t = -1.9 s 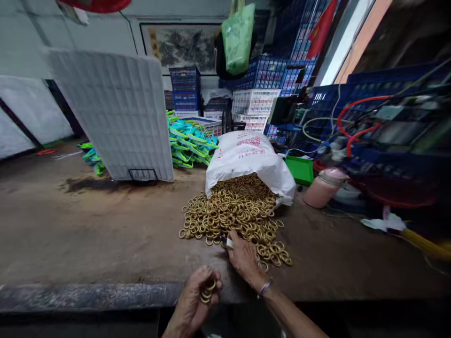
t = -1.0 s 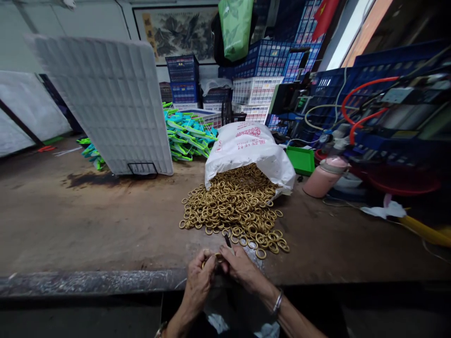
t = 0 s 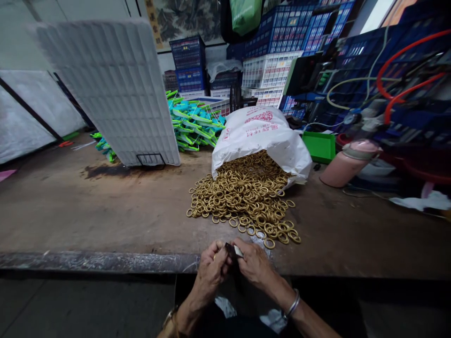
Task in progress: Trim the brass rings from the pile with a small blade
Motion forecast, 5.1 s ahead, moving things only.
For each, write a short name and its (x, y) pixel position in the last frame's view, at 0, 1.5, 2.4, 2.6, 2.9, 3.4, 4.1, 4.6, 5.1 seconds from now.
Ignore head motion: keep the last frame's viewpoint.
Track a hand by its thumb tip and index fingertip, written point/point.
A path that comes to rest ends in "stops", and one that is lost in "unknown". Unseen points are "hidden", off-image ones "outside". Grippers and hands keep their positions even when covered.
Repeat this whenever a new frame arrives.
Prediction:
small blade with white-wrapped handle: (235, 250) (231, 231) (242, 241) (239, 241) (241, 238) (236, 254) (272, 241) (258, 242) (251, 245)
handful of brass rings: hidden hidden hidden hidden hidden hidden (229, 270) (227, 258) hidden
brass ring: (228, 249) (215, 244) hidden hidden hidden hidden hidden hidden hidden
left hand: (229, 245)/(227, 256) (216, 242)/(217, 248) (224, 254)/(228, 256) (230, 254)/(230, 262) (228, 250)/(229, 260) (231, 249)/(228, 261) (235, 249)/(238, 250) (243, 252)/(242, 252) (239, 253)/(238, 262)
right hand: (243, 259)/(233, 255) (238, 233)/(232, 231) (231, 242)/(233, 256) (229, 245)/(232, 257) (233, 242)/(234, 253) (245, 262)/(235, 255) (275, 244)/(274, 242) (249, 247)/(250, 249) (239, 248)/(242, 256)

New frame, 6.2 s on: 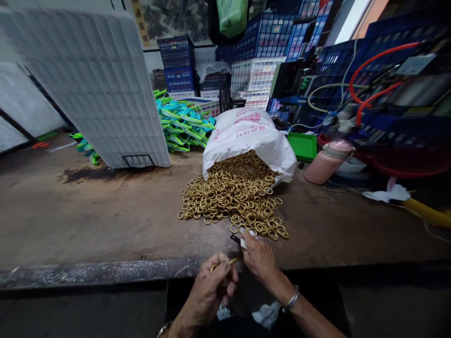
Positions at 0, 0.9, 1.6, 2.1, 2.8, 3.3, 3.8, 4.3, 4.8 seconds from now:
small blade with white-wrapped handle: (240, 241) (242, 234) (234, 240) (230, 252) (234, 225) (228, 221) (233, 220) (237, 253) (236, 238)
brass ring: hidden (226, 241) (225, 248) (222, 250) hidden hidden hidden hidden hidden
left hand: (227, 262)/(230, 270) (218, 242)/(219, 242) (224, 248)/(226, 260) (223, 246)/(221, 256) (244, 288)/(243, 299) unknown
right hand: (248, 247)/(241, 242) (228, 237)/(232, 244) (225, 243)/(228, 249) (237, 260)/(227, 255) (240, 228)/(236, 225) (238, 225)/(233, 214) (240, 224)/(233, 219) (235, 256)/(225, 253) (226, 238)/(230, 249)

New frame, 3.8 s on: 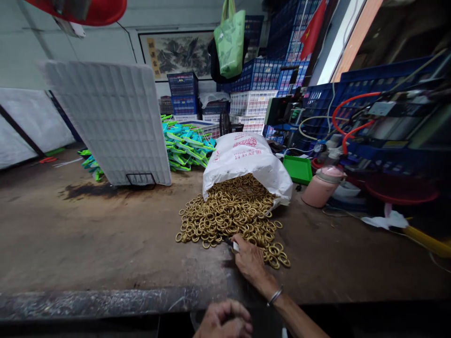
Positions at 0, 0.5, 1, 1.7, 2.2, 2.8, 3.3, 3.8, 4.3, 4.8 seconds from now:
small blade with white-wrapped handle: (233, 245) (237, 284) (236, 266) (236, 277) (229, 280) (234, 249) (237, 248) (235, 251) (230, 253) (231, 253)
brass ring: hidden (227, 274) (225, 276) (222, 274) (222, 276) (214, 279) (212, 291) hidden hidden hidden
brass ring: hidden hidden hidden hidden hidden hidden (231, 251) (222, 260) (220, 261) (220, 263)
right hand: (240, 250)/(233, 244) (235, 288)/(224, 284) (226, 266)/(229, 279) (233, 276)/(231, 282) (239, 292)/(226, 284) (240, 254)/(237, 244) (237, 250)/(233, 248) (224, 255)/(225, 257) (222, 255)/(226, 262) (224, 259)/(225, 263)

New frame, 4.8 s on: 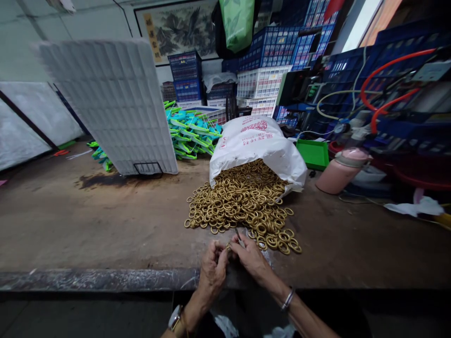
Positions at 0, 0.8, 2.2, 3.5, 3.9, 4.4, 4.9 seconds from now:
small blade with white-wrapped handle: (240, 238) (243, 243) (223, 251) (239, 244) (234, 254) (227, 242) (212, 235)
handful of brass rings: hidden hidden (199, 276) hidden hidden (216, 282) (196, 270)
left hand: (227, 250)/(227, 254) (229, 247)/(228, 256) (203, 253)/(205, 250) (227, 249)/(228, 260) (225, 248)/(225, 258) (219, 255)/(222, 266) (197, 250)/(201, 252)
right hand: (232, 244)/(234, 248) (236, 242)/(235, 250) (228, 255)/(224, 248) (230, 243)/(233, 252) (238, 259)/(232, 259) (236, 249)/(229, 243) (223, 238)/(217, 230)

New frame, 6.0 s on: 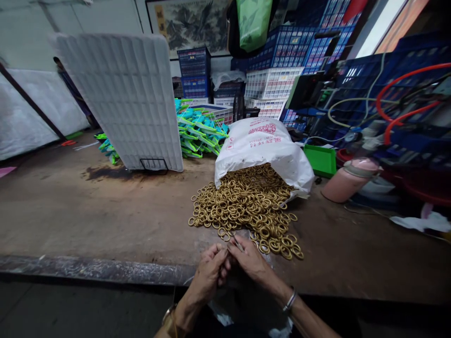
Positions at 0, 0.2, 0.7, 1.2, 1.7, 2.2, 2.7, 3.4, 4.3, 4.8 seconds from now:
small blade with white-wrapped handle: (237, 243) (240, 239) (232, 250) (218, 237) (240, 229) (234, 237) (237, 234) (234, 242) (230, 239) (233, 236)
handful of brass rings: hidden hidden hidden (204, 262) (209, 261) (211, 252) (211, 256) (211, 261) (209, 260) (209, 253)
brass ring: hidden hidden hidden hidden (226, 232) (224, 245) (226, 246) (224, 252) hidden hidden
left hand: (227, 248)/(227, 260) (226, 248)/(227, 258) (225, 248)/(223, 259) (208, 243)/(210, 246) (214, 241)/(215, 242) (225, 245)/(223, 253) (223, 247)/(226, 255) (221, 250)/(223, 257) (216, 241)/(215, 245) (222, 244)/(220, 250)
right hand: (228, 245)/(229, 251) (232, 242)/(232, 251) (239, 257)/(229, 254) (228, 244)/(222, 234) (229, 230)/(232, 238) (225, 239)/(230, 247) (228, 238)/(229, 248) (242, 251)/(234, 244) (233, 242)/(228, 239) (225, 240)/(228, 254)

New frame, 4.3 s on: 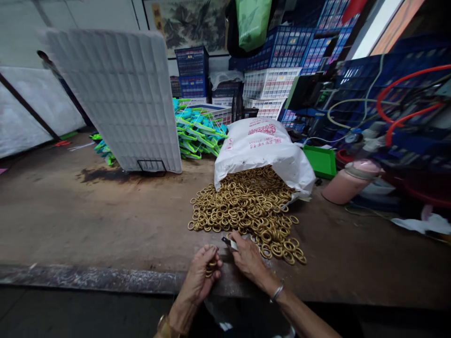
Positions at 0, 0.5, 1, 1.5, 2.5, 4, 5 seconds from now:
small blade with white-wrapped handle: (231, 243) (234, 241) (237, 246) (227, 254) (236, 241) (229, 255) (236, 235)
brass ring: hidden hidden hidden hidden (230, 245) (222, 254) hidden
left hand: (217, 247)/(216, 251) (223, 250)/(221, 256) (221, 250)/(221, 258) (220, 252)/(219, 261) (218, 250)/(217, 255) (223, 253)/(221, 265) (213, 251)/(214, 257)
right hand: (234, 247)/(230, 244) (226, 245)/(229, 260) (230, 246)/(230, 255) (237, 261)/(228, 253) (235, 244)/(235, 245) (238, 264)/(228, 257) (240, 238)/(233, 234)

